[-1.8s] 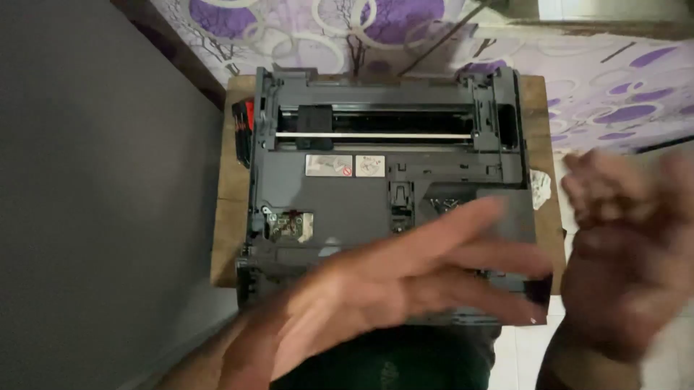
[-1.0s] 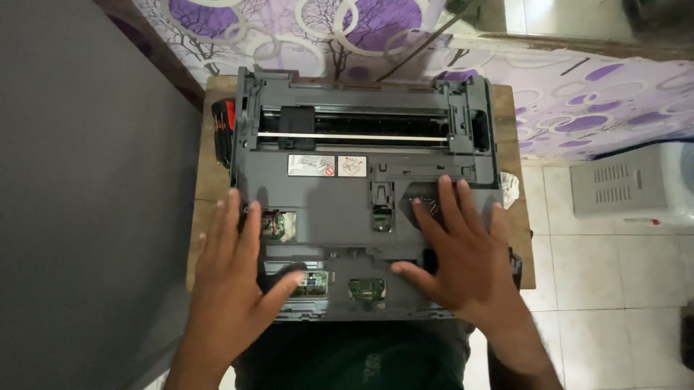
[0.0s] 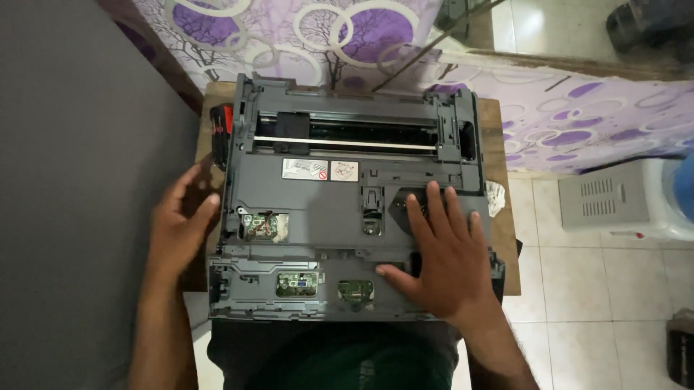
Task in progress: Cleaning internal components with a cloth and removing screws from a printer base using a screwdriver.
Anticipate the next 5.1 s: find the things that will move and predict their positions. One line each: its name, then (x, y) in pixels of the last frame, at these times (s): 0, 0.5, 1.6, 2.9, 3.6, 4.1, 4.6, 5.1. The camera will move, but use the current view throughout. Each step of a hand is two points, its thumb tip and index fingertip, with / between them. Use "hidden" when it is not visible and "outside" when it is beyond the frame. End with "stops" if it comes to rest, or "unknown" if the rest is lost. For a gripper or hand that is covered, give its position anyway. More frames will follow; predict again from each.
red and black multi-bit screwdriver: (220, 133) (220, 133) (220, 133) (220, 133) (212, 157) (213, 166) (161, 164) (184, 181)
left hand: (215, 199)/(200, 165) (219, 193)/(208, 163) (204, 204)/(204, 178) (204, 165)/(197, 157) (211, 182)/(212, 163) (214, 173)/(217, 195) (178, 199)/(187, 188) (196, 203)/(186, 185)
right hand: (380, 271)/(410, 195) (501, 247)/(515, 198) (473, 235)/(487, 191) (473, 241)/(491, 191) (477, 233)/(487, 190) (472, 233)/(487, 190) (479, 241)/(498, 192) (473, 236)/(490, 191)

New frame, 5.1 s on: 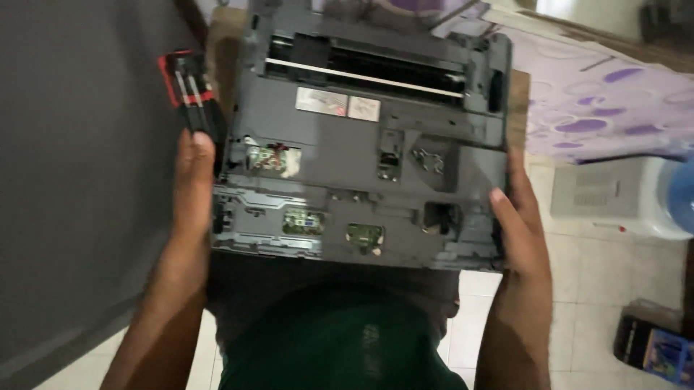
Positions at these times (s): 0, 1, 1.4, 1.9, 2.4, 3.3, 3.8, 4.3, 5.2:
red and black multi-bit screwdriver: (195, 100) (123, 112) (488, 283) (492, 272) (256, 210) hidden hidden (174, 214) (185, 212)
crumpled white cloth: (508, 170) (508, 170) (508, 170) (508, 170) (508, 170) (503, 222) (501, 229) (477, 218) (479, 214)
left hand: (204, 132)/(191, 117) (150, 151)/(142, 136) (450, 313)/(443, 262) (431, 338)/(432, 342) (229, 248)/(254, 228) (193, 208)/(207, 180) (198, 204)/(225, 185) (193, 197)/(224, 188) (230, 203)/(243, 186)
right hand: (494, 192)/(515, 149) (523, 198)/(544, 165) (469, 313)/(475, 238) (476, 315)/(465, 261) (526, 200)/(539, 171) (509, 230)/(501, 217) (518, 235)/(507, 228) (492, 222)/(469, 209) (490, 218)/(481, 208)

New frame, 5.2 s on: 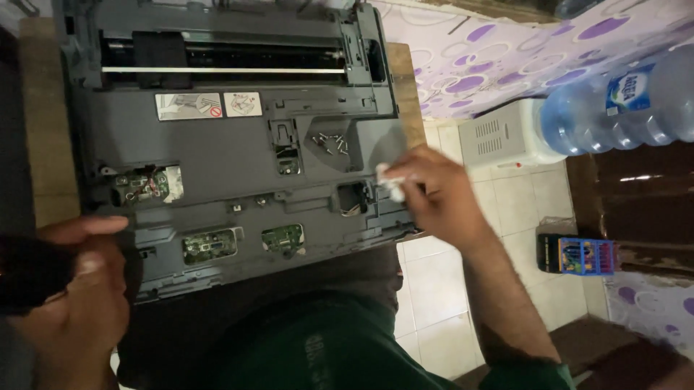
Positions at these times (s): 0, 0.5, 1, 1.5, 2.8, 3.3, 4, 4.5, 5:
red and black multi-bit screwdriver: (27, 274) (28, 275) outside outside outside outside (14, 168) (32, 164) (16, 170)
crumpled white cloth: (390, 182) (382, 226) (369, 233) (323, 232) hidden (197, 143) (156, 171) (87, 122) (114, 7)
left hand: (95, 246)/(115, 221) (52, 247)/(92, 225) (67, 248)/(103, 222) (62, 248)/(103, 222) (17, 240)/(32, 212) (10, 216)/(71, 235) (103, 213)/(97, 218) (99, 214)/(96, 221) (98, 217)/(73, 246)
right hand: (399, 182)/(387, 175) (390, 228)/(382, 224) (381, 235)/(373, 236) (340, 233)/(330, 231) (156, 288)/(160, 287) (209, 153)/(197, 149) (157, 149)/(146, 147) (68, 111)/(49, 100) outside

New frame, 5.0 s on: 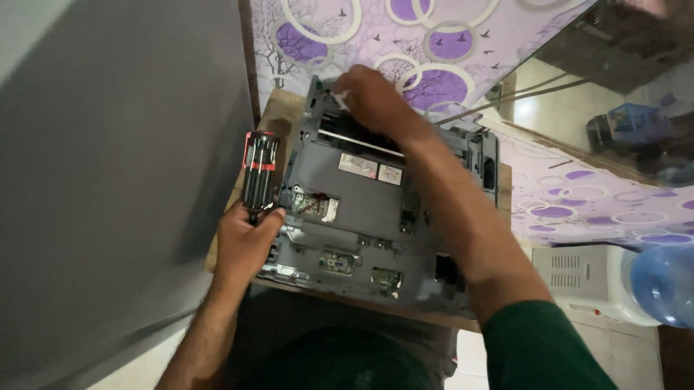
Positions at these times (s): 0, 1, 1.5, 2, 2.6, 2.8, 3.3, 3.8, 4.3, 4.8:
red and black multi-bit screwdriver: (259, 171) (240, 167) (246, 171) (254, 169) (262, 167) (265, 166) (267, 164) (258, 166) (247, 166) (238, 177)
crumpled white cloth: (340, 99) (500, 168) (503, 193) (497, 143) (466, 118) (530, 138) (504, 236) (504, 226) stops
left hand: (280, 214)/(262, 227) (259, 212)/(252, 220) (263, 215)/(256, 219) (265, 213)/(260, 218) (267, 211)/(268, 210) (269, 208)/(269, 205) (270, 208)/(264, 218) (267, 210)/(262, 213) (259, 211)/(245, 222) (253, 223)/(246, 227)
right hand: (346, 91)/(330, 92) (511, 173)/(503, 162) (504, 192)/(497, 187) (501, 153)/(491, 149) (482, 135)/(465, 125) (531, 140)/(526, 137) (512, 246)/(517, 227) (523, 284)/(511, 238) (500, 302)/(500, 259) (491, 306)/(497, 265)

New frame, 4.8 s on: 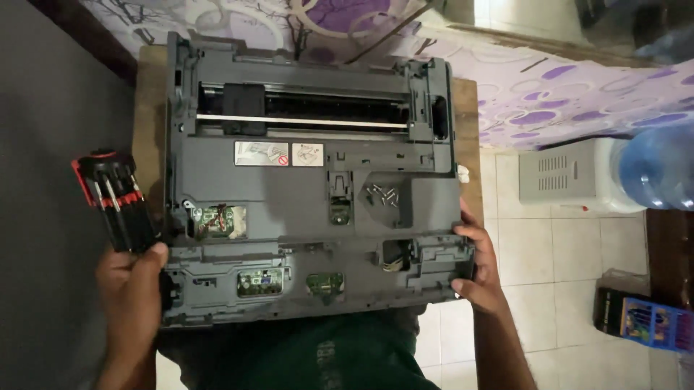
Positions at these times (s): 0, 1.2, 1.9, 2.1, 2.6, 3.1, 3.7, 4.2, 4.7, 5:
red and black multi-bit screwdriver: (117, 202) (404, 161) (619, 226) (602, 229) (618, 252) (620, 252) (633, 256) (647, 285) (678, 317) (633, 325)
left hand: (160, 250)/(153, 256) (388, 242)/(377, 232) (378, 188)/(371, 197) (376, 196)/(364, 193) (349, 196)/(370, 193) (377, 185)/(365, 189) (349, 171)/(358, 182) (398, 203)/(394, 201) (481, 292)/(492, 264) (473, 289)/(491, 257)
right hand: (453, 279)/(457, 231) (428, 284)/(439, 174) (571, 237)/(579, 203) (551, 238)/(567, 205) (558, 255)/(576, 220) (563, 260)/(578, 224) (576, 260)/(590, 226) (659, 298)/(603, 248) (582, 302)/(622, 267) (537, 307)/(591, 279)

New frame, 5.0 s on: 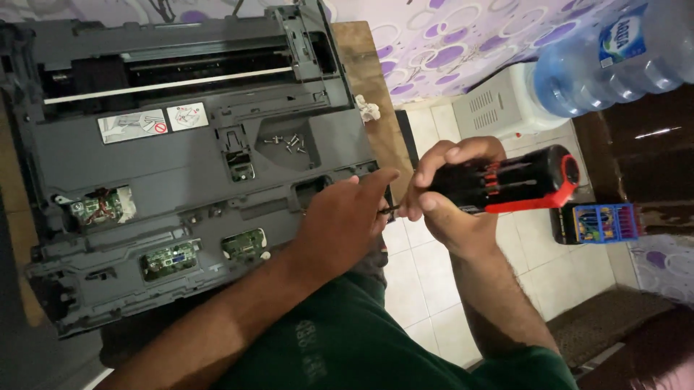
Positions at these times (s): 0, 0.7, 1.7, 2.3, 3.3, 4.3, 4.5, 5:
red and black multi-bit screwdriver: (499, 183) (476, 191) (460, 211) (503, 185) (496, 177) (459, 184) (458, 182) (470, 201)
left hand: (390, 214)/(394, 176) (390, 209)/(392, 167) (383, 239)/(379, 167) (386, 212)/(399, 178) (387, 206)/(400, 162) (398, 213)/(397, 177) (396, 212)/(396, 178) (425, 212)/(427, 181)
right hand: (422, 198)/(457, 154) (402, 203)/(433, 169) (395, 228)/(409, 200) (433, 203)/(454, 172) (433, 188)/(454, 162) (381, 209)/(406, 179) (383, 207)/(407, 181) (417, 214)/(434, 182)

